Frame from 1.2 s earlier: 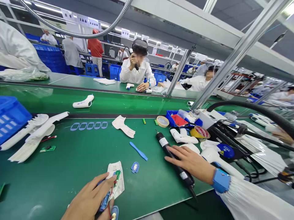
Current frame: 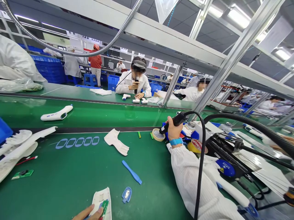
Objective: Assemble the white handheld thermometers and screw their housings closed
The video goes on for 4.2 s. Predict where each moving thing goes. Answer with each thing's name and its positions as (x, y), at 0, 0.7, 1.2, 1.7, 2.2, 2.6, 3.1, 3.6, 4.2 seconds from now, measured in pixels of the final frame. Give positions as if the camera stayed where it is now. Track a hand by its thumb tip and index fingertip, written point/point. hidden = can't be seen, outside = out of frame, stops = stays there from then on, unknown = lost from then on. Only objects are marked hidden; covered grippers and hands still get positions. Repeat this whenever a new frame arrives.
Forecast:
black electric screwdriver: (174, 123) (177, 124) (177, 159) (148, 190) (148, 189) (148, 185) (137, 186) (125, 184) (105, 184)
right hand: (170, 116)/(170, 118) (172, 116)/(176, 120) (176, 150)/(174, 148) (140, 189)/(142, 179) (140, 186)/(141, 178) (140, 179)/(141, 173) (121, 188)/(129, 176) (105, 189)/(114, 176) (80, 198)/(90, 176)

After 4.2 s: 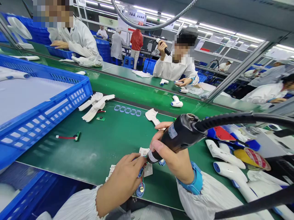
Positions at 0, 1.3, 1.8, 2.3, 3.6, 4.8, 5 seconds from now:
black electric screwdriver: (172, 138) (232, 117) (227, 116) (247, 122) (254, 145) (167, 130) (166, 129)
white thermometer housing half with wired electronics: (140, 169) hidden hidden (142, 157) (142, 161) (138, 159) (138, 158)
right hand: (153, 140)/(158, 129) (229, 106)/(233, 110) (225, 107)/(226, 110) (251, 111)/(249, 115) (259, 138)/(241, 132) (154, 126)/(159, 122) (153, 125)/(157, 122)

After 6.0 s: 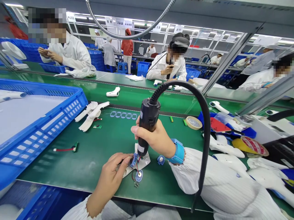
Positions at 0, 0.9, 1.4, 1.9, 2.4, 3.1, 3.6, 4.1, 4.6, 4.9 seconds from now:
black electric screwdriver: (147, 126) (162, 129) (236, 183) (210, 171) (208, 165) stops
white thermometer housing half with wired electronics: (136, 161) (134, 162) (134, 161) (134, 161) (134, 161) (133, 162) (137, 161) (143, 162) stops
left hand: (128, 158)/(133, 157) (128, 156)/(131, 155) (189, 116)/(184, 122) (184, 110)/(182, 110) (141, 150)/(142, 141) (132, 146)/(134, 144) (139, 148)/(143, 138) (142, 144)/(141, 142) (141, 155)/(141, 143) (139, 156)/(139, 143)
right hand: (131, 128)/(137, 127) (149, 131)/(156, 130) (228, 193)/(230, 187) (216, 177)/(204, 171) unknown

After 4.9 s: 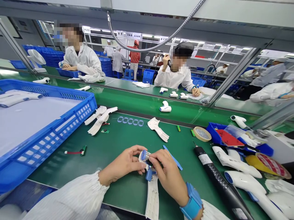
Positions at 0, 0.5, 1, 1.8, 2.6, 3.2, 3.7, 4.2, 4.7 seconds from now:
white thermometer housing half with wired electronics: (152, 175) (152, 175) (152, 176) (153, 180) (149, 177) (152, 170) (151, 164) (151, 166) (151, 167)
left hand: (148, 166)/(147, 151) (147, 167)/(147, 151) (147, 159)/(147, 151) (142, 160)/(145, 155) (144, 156)/(141, 153) (150, 161)/(154, 154) (146, 154)/(148, 147) (150, 156)/(152, 150) (147, 160)/(151, 152)
right hand: (152, 156)/(149, 162) (150, 160)/(147, 164) (149, 161)/(147, 166) (148, 165)/(145, 168) (157, 170)/(155, 158) (164, 172)/(160, 158) (157, 180)/(158, 152) (154, 169)/(153, 159) (154, 167)/(151, 158)

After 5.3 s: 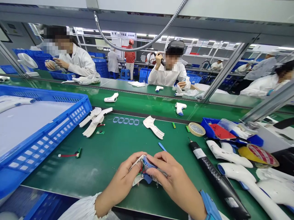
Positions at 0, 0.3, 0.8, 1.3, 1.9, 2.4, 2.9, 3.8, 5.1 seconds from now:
white thermometer housing half with wired electronics: (145, 169) (145, 171) (145, 170) (145, 170) (145, 170) (146, 172) (149, 171) (147, 163) (147, 171)
left hand: (142, 160)/(148, 156) (142, 161)/(148, 157) (147, 166)/(146, 158) (145, 160)/(147, 157) (145, 161)/(148, 159) (149, 166)/(148, 161) (145, 154)/(145, 158) (142, 152)/(139, 154) (145, 167)/(149, 167)
right hand: (149, 168)/(144, 162) (148, 170)/(144, 161) (150, 170)/(147, 161) (151, 167)/(149, 160) (151, 170)/(147, 163) (152, 169)/(146, 164) (154, 174)/(154, 158) (159, 169)/(156, 169) (152, 171)/(150, 168)

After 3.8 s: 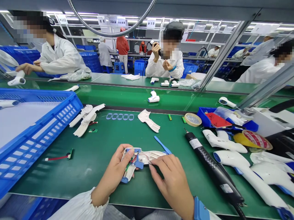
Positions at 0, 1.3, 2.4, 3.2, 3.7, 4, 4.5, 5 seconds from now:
white thermometer housing half with wired electronics: (142, 159) (141, 167) (145, 169) (146, 169) (145, 171) (141, 168) stops
left hand: (135, 148)/(133, 150) (140, 163)/(143, 162) (141, 170)/(145, 169) (142, 170)/(147, 169) (142, 172)/(146, 166) (131, 165)/(131, 150) (133, 166)/(131, 151) (134, 167)/(131, 154)
right hand: (153, 164)/(151, 164) (146, 166)/(144, 164) (154, 170)/(152, 171) (154, 177)/(149, 166) (151, 174)/(150, 170) (148, 173)/(151, 175) (153, 173)/(151, 174) (153, 172)/(151, 172)

